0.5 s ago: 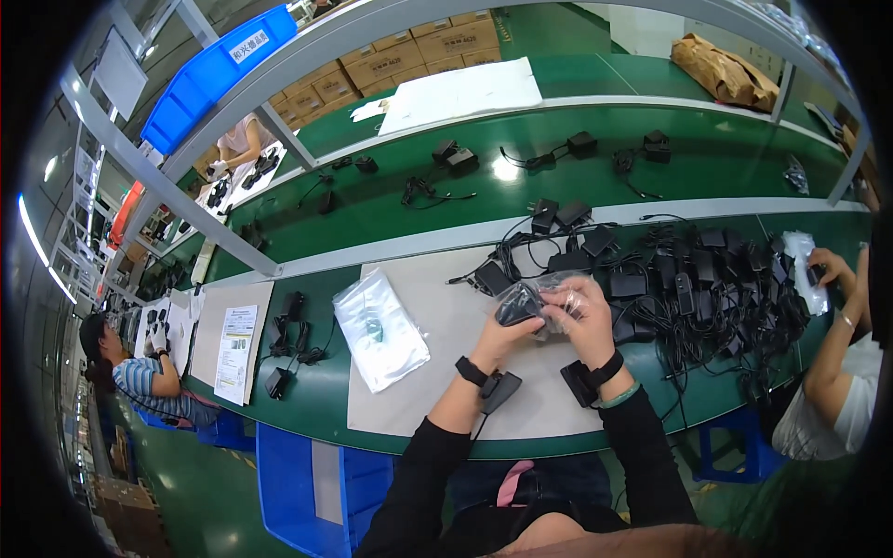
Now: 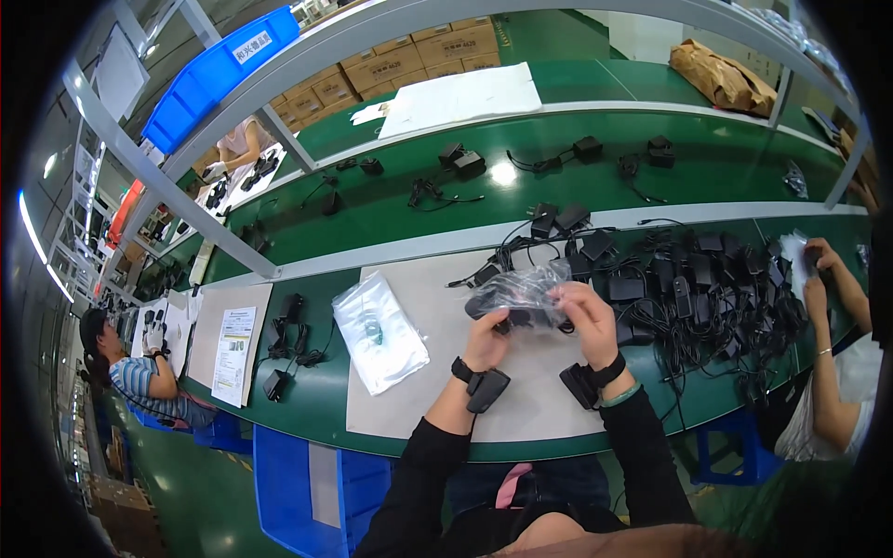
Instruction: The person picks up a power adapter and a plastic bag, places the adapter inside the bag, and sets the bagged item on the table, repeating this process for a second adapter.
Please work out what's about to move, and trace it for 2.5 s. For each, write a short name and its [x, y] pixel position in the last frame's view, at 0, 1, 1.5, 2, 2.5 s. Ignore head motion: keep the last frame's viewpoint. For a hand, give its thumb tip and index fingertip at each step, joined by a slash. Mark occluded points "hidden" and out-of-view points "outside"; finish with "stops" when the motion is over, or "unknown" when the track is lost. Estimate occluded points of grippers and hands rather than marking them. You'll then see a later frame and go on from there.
black power adapter with cable: [495, 304] [492, 308] [483, 310] [475, 305] [495, 305]
clear plastic bag: [522, 296] [519, 302] [509, 300] [504, 295] [519, 307]
left hand: [503, 307]/[510, 289] [507, 322]/[505, 291] [493, 328]/[485, 288] [484, 311]/[485, 285] [509, 316]/[509, 287]
right hand: [564, 307]/[557, 302] [576, 294]/[561, 301] [550, 297]/[536, 303] [553, 305]/[549, 293] [554, 315]/[552, 308]

